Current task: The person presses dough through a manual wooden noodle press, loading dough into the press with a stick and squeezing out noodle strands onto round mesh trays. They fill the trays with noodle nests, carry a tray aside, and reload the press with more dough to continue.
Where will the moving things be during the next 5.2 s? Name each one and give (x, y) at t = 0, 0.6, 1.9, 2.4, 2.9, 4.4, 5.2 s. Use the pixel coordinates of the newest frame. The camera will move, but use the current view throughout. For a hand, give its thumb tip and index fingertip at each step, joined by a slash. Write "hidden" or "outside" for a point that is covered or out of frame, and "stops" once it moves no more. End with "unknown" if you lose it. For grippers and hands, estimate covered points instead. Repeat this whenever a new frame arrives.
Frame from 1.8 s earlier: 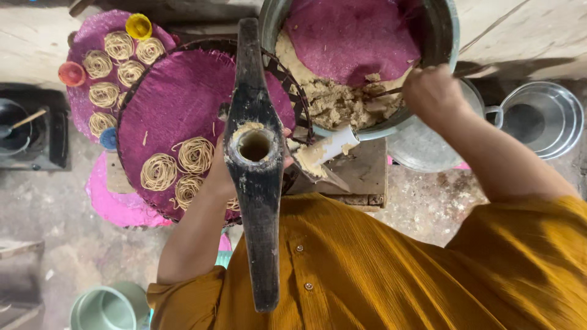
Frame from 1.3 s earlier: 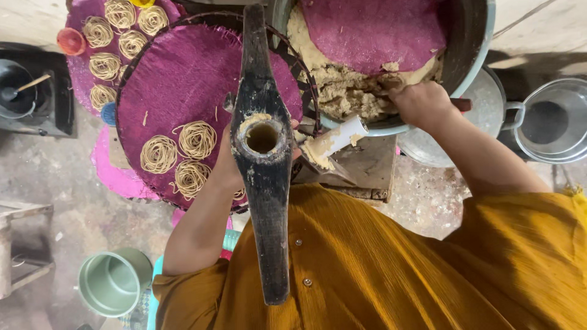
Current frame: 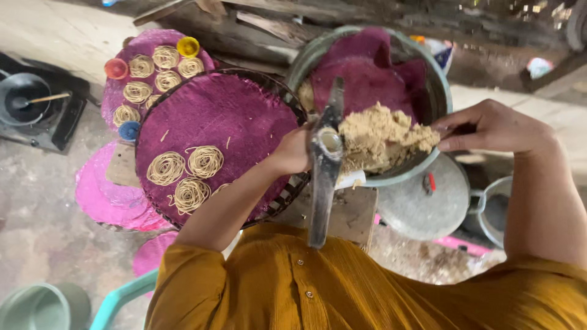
dark wooden noodle press barrel with handles: (327, 147) (340, 143) (346, 142) (353, 145) (334, 136) (332, 134) (332, 120)
brown wooden dough stick: (440, 133) (431, 84) (411, 112) (440, 106) (448, 102) (453, 117) (393, 163)
scooped lump of dough: (381, 138) (345, 128) (347, 126) (355, 130) (336, 119) (332, 118) (331, 107)
left hand: (328, 156)/(328, 138) (336, 140)/(333, 132) (335, 140)/(335, 132) (337, 142)/(337, 136) (328, 134)/(326, 124) (329, 138)/(329, 128) (329, 131)/(325, 122)
right hand: (436, 150)/(432, 131) (388, 114)/(388, 107) (386, 127)/(379, 122) (411, 119)/(398, 119) (437, 106)/(446, 94) (440, 120)/(446, 104) (390, 161)/(397, 158)

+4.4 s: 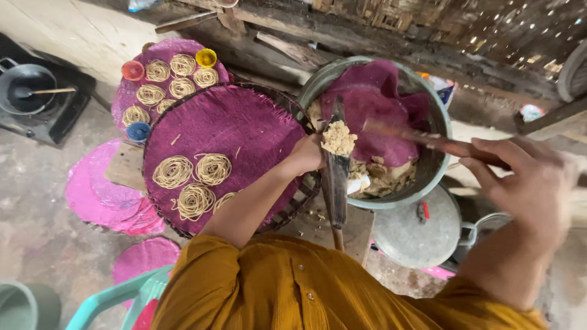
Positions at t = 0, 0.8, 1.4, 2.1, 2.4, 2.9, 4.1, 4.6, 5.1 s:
dark wooden noodle press barrel with handles: (337, 154) (337, 141) (307, 137) (237, 170) (301, 153) (293, 145) (303, 182) (295, 182) (283, 168)
wooden press plunger with white piston: (347, 187) (347, 196) (333, 188) (414, 172) (408, 160) (339, 158) (351, 167) (323, 169) (314, 170)
brown wooden dough stick: (459, 149) (396, 187) (421, 182) (399, 188) (384, 193) stops
scooped lump of dough: (338, 138) (338, 129) (311, 128) (237, 169) (301, 153) hidden hidden hidden hidden
left hand: (334, 158)/(334, 148) (334, 151)/(330, 142) (322, 146)/(323, 132) (243, 189)/(262, 140) (294, 161)/(305, 139) (284, 165)/(299, 136) (270, 106)/(286, 71) (228, 77)/(256, 87) (202, 77)/(235, 90)
right hand: (446, 151)/(452, 137) (393, 185)/(399, 183) (412, 182)/(422, 178) (399, 188)/(413, 160) (382, 182)/(426, 148) (321, 203)/(355, 162) (397, 215)/(341, 212) (356, 223)/(339, 198) (369, 234)/(355, 206)

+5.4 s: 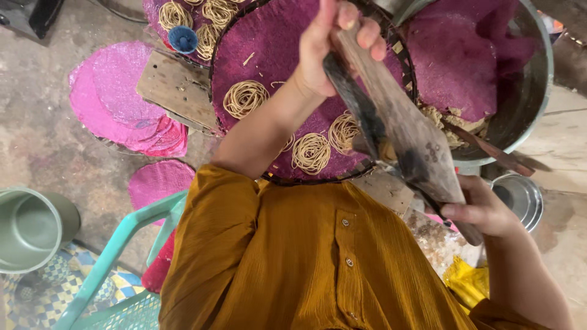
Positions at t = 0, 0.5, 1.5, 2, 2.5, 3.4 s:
dark wooden noodle press barrel with handles: (374, 138) (376, 109) (335, 111) (328, 97) (342, 111) (397, 120)
wooden press plunger with white piston: (415, 142) (414, 120) (319, 53) (306, 39) (317, 49) (446, 110)
left hand: (323, 1)/(344, 27) outside/(367, 0) (342, 62)/(352, 18) (320, 34)/outside (331, 66)/(346, 41) unknown
right hand: (449, 212)/(428, 187) (429, 182)/(416, 155) (336, 158)/(341, 117) (326, 90)/(328, 73) (402, 92)/(400, 83) (484, 171)/(412, 159)

